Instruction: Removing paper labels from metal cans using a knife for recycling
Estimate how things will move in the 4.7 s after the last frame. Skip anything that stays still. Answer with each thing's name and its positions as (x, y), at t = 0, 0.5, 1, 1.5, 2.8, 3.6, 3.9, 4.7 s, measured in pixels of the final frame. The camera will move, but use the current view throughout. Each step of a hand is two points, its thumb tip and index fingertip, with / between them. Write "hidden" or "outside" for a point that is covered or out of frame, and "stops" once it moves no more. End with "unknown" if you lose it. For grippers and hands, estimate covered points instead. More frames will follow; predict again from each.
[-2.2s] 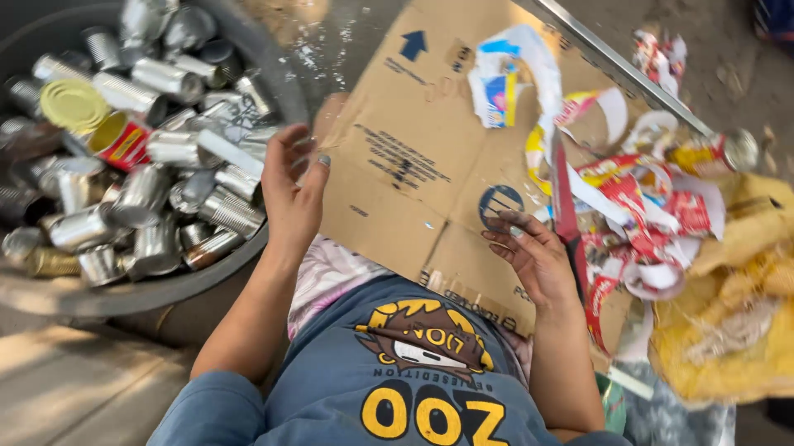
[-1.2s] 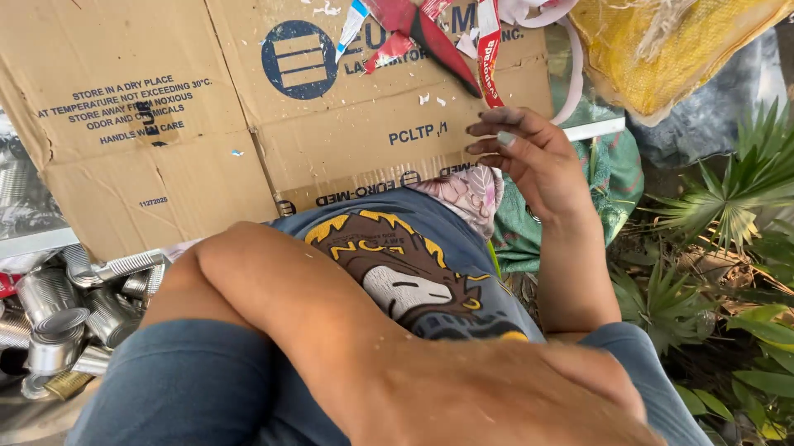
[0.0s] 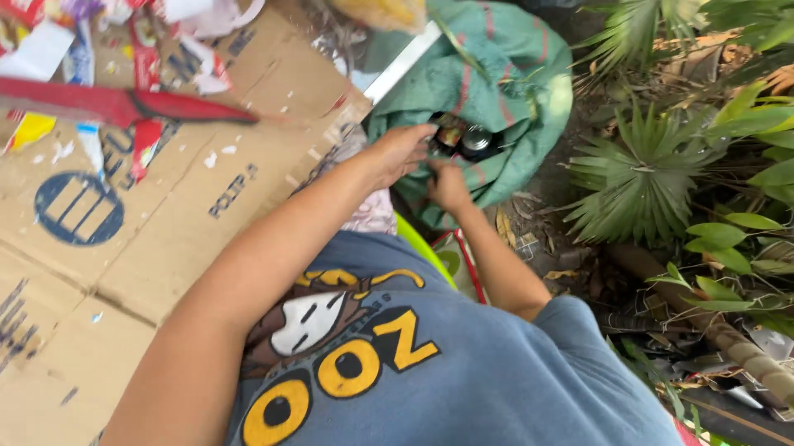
red-labelled evaporated milk can: hidden hidden hidden hidden (110, 98) outside outside outside
green woven sack: (478, 105) (483, 103) (474, 98) (475, 97) (414, 111) stops
left hand: (436, 124)/(423, 133) (409, 94)/(399, 107) (385, 89)/(382, 105) (395, 82)/(389, 109) (29, 137)/(2, 92) outside outside outside
right hand: (430, 181)/(425, 166) (406, 191)/(388, 175) (443, 94)/(445, 93) (398, 116)/(400, 120) (188, 149)/(197, 73) outside outside outside

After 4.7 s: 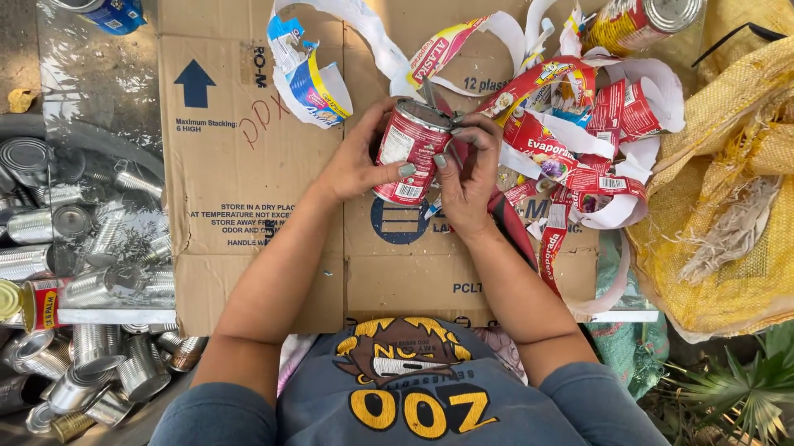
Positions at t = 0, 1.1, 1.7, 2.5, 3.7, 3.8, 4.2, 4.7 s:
left hand: (407, 174)/(400, 101) (411, 177)/(407, 104) (410, 176)/(408, 107) (412, 169)/(412, 111) (410, 164)/(419, 116) (411, 163)/(419, 115) (409, 163)/(418, 115) (402, 154)/(412, 113)
right hand: (441, 152)/(457, 135) (458, 141)/(457, 144) (461, 148)/(457, 149) (455, 147)/(467, 140) (453, 147)/(461, 144) (455, 147)/(462, 144) (454, 146)/(459, 146) (473, 147)/(486, 135)

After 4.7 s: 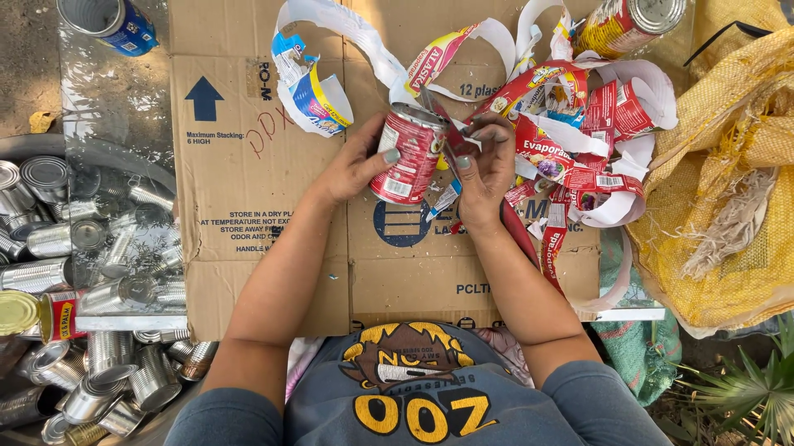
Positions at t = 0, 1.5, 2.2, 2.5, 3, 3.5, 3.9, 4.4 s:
red-labelled evaporated milk can: (407, 154) (406, 157) (415, 159) (412, 156) (414, 157) (412, 145) (396, 134) (381, 122)
left hand: (398, 162)/(407, 122) (400, 166)/(410, 130) (426, 196)/(411, 124) (419, 195)/(410, 126) (411, 189)/(407, 128) (400, 162)/(410, 121) (409, 155)/(398, 109) (394, 141)/(381, 97)
right hand: (466, 152)/(479, 140) (465, 144)/(463, 146) (453, 148)/(455, 149) (439, 155)/(451, 159) (456, 144)/(453, 158) (460, 142)/(455, 157) (430, 99)/(426, 114) (415, 96)/(408, 100)

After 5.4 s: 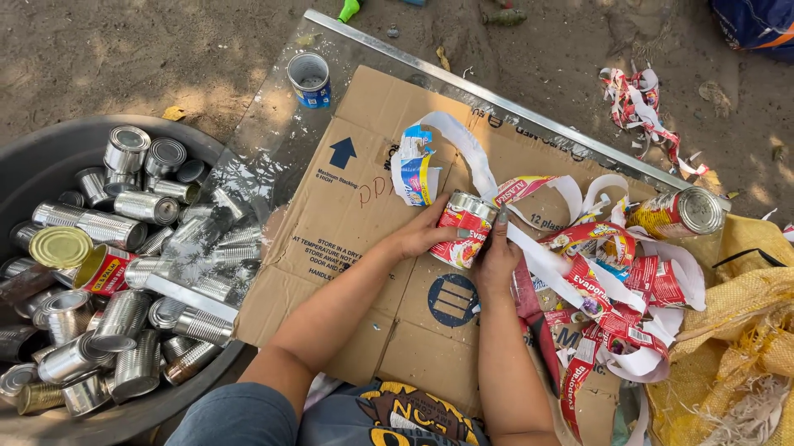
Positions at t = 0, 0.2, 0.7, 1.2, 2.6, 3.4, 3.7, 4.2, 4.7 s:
right hand: (504, 215)/(497, 211) (506, 216)/(503, 212) (503, 216)/(500, 213) (499, 216)/(499, 220) (500, 220)/(500, 211) (495, 214)/(485, 215) (488, 217)/(485, 212) (503, 220)/(493, 222) (504, 222)/(492, 226)

